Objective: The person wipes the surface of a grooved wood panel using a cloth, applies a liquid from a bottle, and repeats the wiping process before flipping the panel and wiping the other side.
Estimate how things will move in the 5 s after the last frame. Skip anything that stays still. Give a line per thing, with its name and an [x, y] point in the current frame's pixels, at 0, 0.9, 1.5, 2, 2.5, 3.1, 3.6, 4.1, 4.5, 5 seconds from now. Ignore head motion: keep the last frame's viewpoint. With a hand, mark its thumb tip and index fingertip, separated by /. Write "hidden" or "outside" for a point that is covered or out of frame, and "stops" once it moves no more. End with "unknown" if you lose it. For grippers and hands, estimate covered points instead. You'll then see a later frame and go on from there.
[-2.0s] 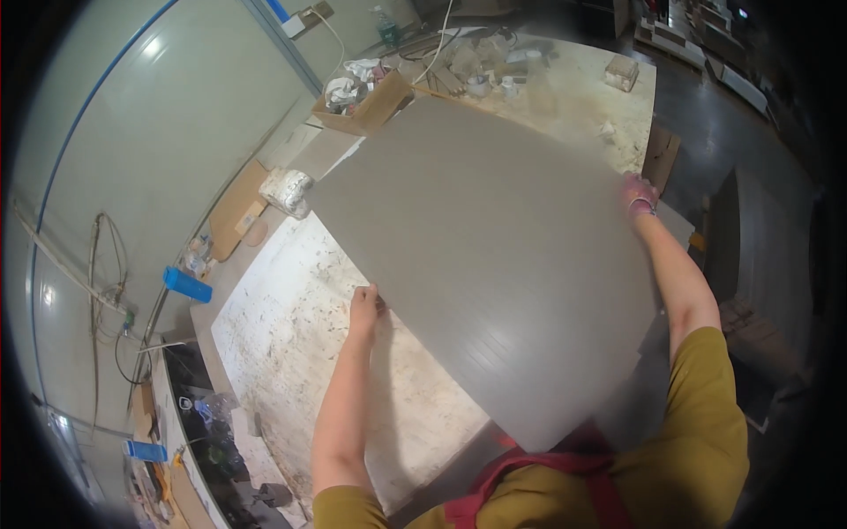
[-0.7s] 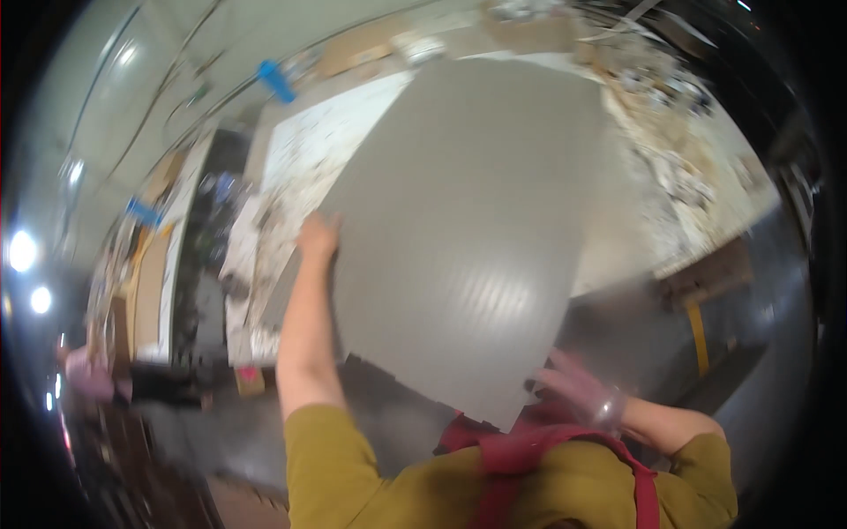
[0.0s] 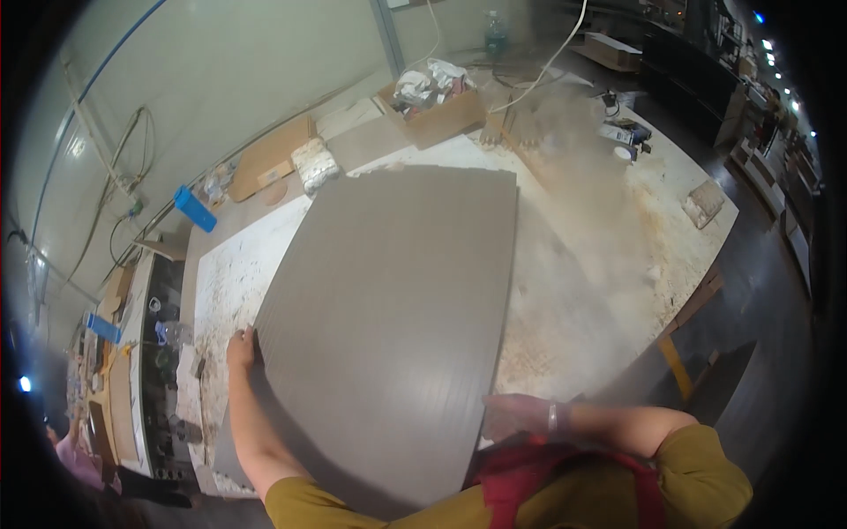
bunch of gray-brown wood strips: [390, 324] [391, 325] [367, 313] [409, 308] [446, 259] [471, 257] [472, 255] [455, 264] [414, 267] [381, 283]
left hand: [250, 328]/[243, 333] [330, 253]/[316, 260] [311, 231]/[295, 218] [290, 412]/[276, 386] [285, 222]/[274, 211] [327, 213]/[316, 218] [343, 190]/[330, 193] [348, 346]/[335, 307] [368, 414]/[351, 378] [372, 417]/[364, 382]
right hand: [483, 400]/[477, 416] [513, 423]/[510, 437] [501, 404]/[512, 427] [458, 407]/[456, 424] [436, 372]/[430, 397] [438, 388]/[426, 409] [406, 376]/[402, 397] [428, 387]/[412, 392] [541, 271]/[544, 242] [541, 339]/[519, 294]

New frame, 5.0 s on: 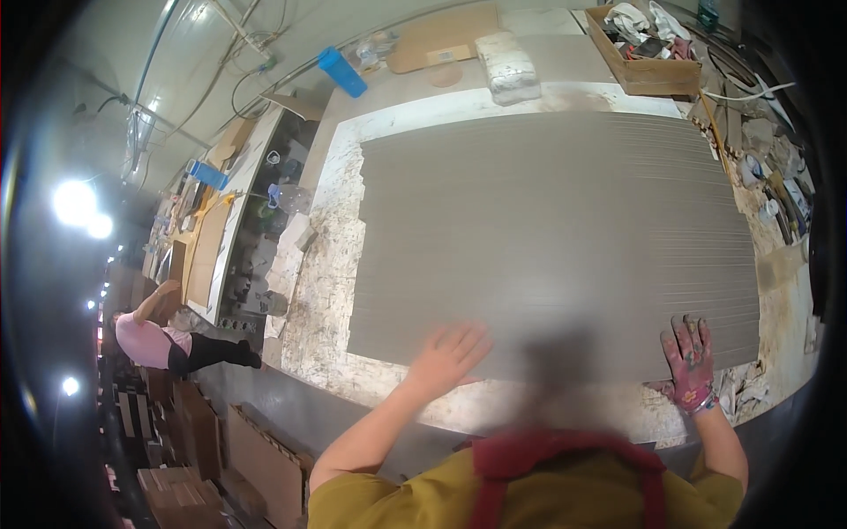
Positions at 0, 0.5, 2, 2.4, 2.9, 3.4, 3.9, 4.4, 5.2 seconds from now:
bunch of gray-brown wood strips: [549, 245] [565, 225] [523, 217] [554, 207] [591, 221] [543, 217] [589, 232] [572, 249] [578, 274]
left hand: [475, 376]/[487, 341] [460, 327]/[466, 287] [371, 177]/[365, 181] [355, 194]/[350, 193] [336, 205]/[334, 201] [372, 236]/[368, 225] [332, 249]/[321, 241] [338, 293]/[334, 296] [311, 345]/[318, 339]
right hand: [654, 382]/[667, 333] [643, 338]/[651, 289] [725, 187]/[736, 183] [715, 195]/[729, 197] [733, 210]/[753, 201] [737, 253]/[746, 250] [739, 269]/[752, 266] [729, 311]/[744, 308] [730, 380]/[737, 366]

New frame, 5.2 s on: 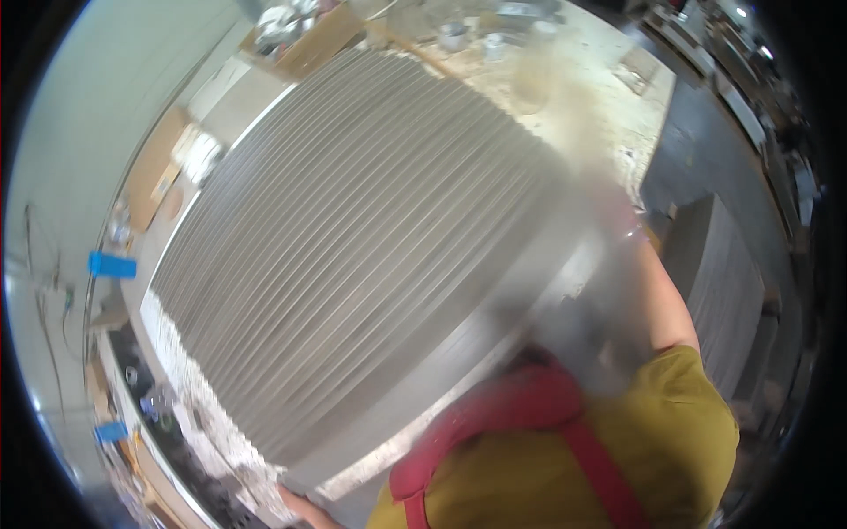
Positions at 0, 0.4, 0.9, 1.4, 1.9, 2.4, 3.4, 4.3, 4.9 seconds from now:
bunch of gray-brown wood strips: [371, 258] [358, 248] [357, 248] [357, 245] [372, 236] [375, 230] [367, 224] [347, 250] [347, 250]
stained white cloth: [627, 179] [627, 179] [627, 179] [627, 179] [627, 179] [627, 179] [627, 179] [543, 214] [435, 257]
left hand: [278, 484]/[279, 475] [265, 466]/[268, 455] [265, 471]/[272, 458] [194, 337]/[193, 340] [157, 283]/[155, 291] [158, 283]/[162, 285] [225, 246]/[207, 226] [439, 358]/[392, 325] [450, 356]/[392, 325]
right hand: [588, 192]/[586, 176] [584, 160]/[577, 150] [582, 155]/[569, 154] [481, 97]/[492, 77] [466, 122]/[486, 100] [460, 119]/[480, 93] [456, 122]/[476, 96] [603, 192]/[604, 162] [449, 287]/[414, 268]

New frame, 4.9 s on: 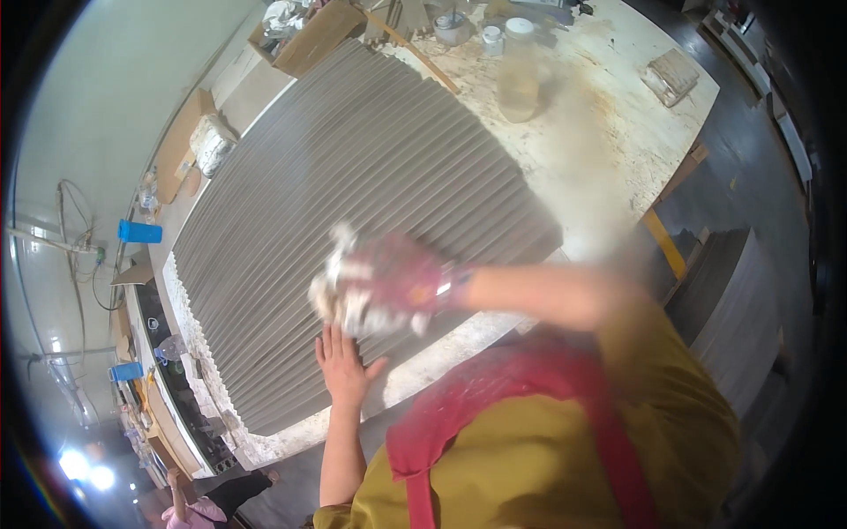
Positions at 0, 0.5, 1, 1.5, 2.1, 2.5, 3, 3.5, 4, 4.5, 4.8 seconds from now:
stained white cloth: [351, 284] [488, 156] [353, 347] [274, 347] [296, 269] [184, 266] [171, 292] [221, 183] [183, 200] [215, 196] [343, 55]
left hand: [389, 358]/[343, 323] [393, 345]/[342, 309] [375, 365]/[352, 335] [321, 345]/[291, 324] [337, 262]/[320, 236] [216, 254]/[207, 244] [183, 297]/[175, 290] [245, 182]/[239, 168] [191, 221]/[188, 208] [235, 271]/[219, 256] [235, 265]/[222, 251]
right hand: [374, 306]/[344, 286] [509, 163]/[501, 142] [458, 316]/[426, 278] [442, 307]/[423, 268] [390, 165]/[377, 138] [395, 172]/[381, 145] unknown

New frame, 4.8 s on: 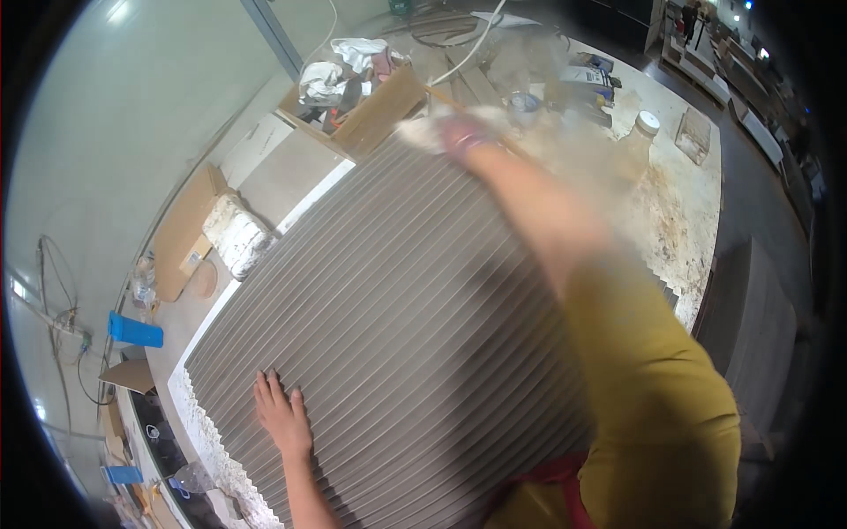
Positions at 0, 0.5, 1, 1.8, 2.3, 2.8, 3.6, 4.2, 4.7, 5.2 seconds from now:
stained white cloth: [443, 130] [646, 208] [663, 207] [686, 206] stops
clear bottle of yellowish liquid: [635, 148] [635, 148] [616, 141] [661, 129] stops
small white bottle: [572, 126] [572, 126] [572, 126] [572, 126] [568, 131] [562, 171] [552, 326] [483, 343] [485, 347] [502, 321]
small white bottle cap: [573, 119] [573, 119] [573, 119] [573, 119] [568, 137] [561, 162] [590, 203] [576, 178] stops
left hand: [295, 393]/[271, 374] [297, 384]/[274, 368] [382, 389]/[352, 371] [384, 400]/[355, 379] [387, 398]/[357, 377] [499, 334]/[460, 294] [585, 325]/[552, 298] [510, 331]/[474, 322] [510, 336]/[472, 328] [536, 309]/[499, 303]
right hand: [427, 135]/[432, 124] [659, 234]/[651, 202] [612, 145]/[623, 106] [675, 131]/[687, 111] [564, 139]/[561, 111] [569, 182]/[553, 156] [602, 223]/[584, 208] [560, 107]/[555, 104] [565, 107]/[564, 105] [589, 209]/[576, 206]

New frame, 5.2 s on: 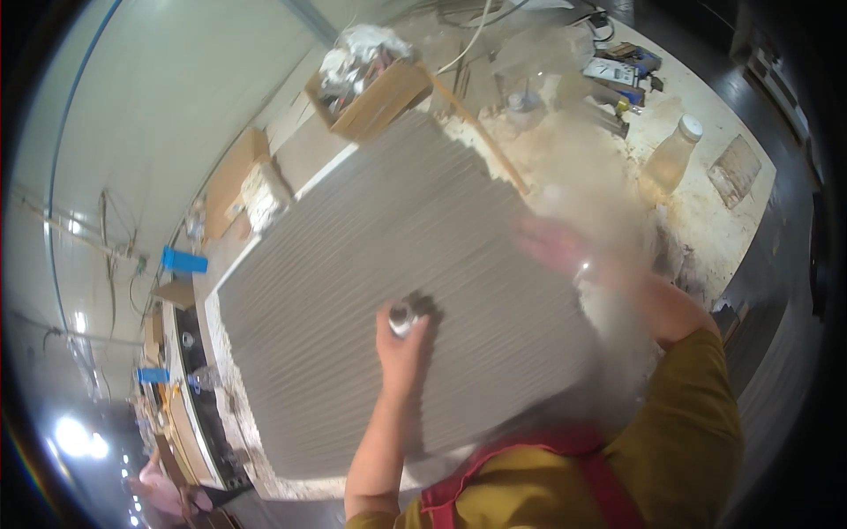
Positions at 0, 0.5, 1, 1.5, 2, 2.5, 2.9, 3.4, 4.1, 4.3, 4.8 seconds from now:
small white bottle: [402, 319] [421, 404] [440, 422] [438, 421] [449, 412] [438, 396] [444, 395] [446, 398] [453, 412] [455, 413] [446, 415]
thin metal scraper: hidden hidden [448, 430] [452, 416] [466, 399] [464, 390] [465, 387] [462, 389] [451, 426] [454, 426] hidden
left hand: [429, 318]/[405, 303] [445, 398]/[425, 377] [463, 411]/[446, 390] [462, 415]/[441, 394] [466, 409]/[447, 391] [461, 399]/[439, 372] [466, 396]/[446, 370] [471, 398]/[452, 370] [481, 415]/[468, 381] stops
right hand: [519, 239]/[515, 231] [508, 351]/[485, 331] [479, 434]/[466, 427] [475, 421]/[462, 416] [466, 405]/[465, 398] [479, 387]/[476, 380] [477, 390]/[470, 377] [462, 387]/[458, 376] [469, 433]/[449, 415] [473, 428]/[447, 412] [460, 429]/[451, 417]

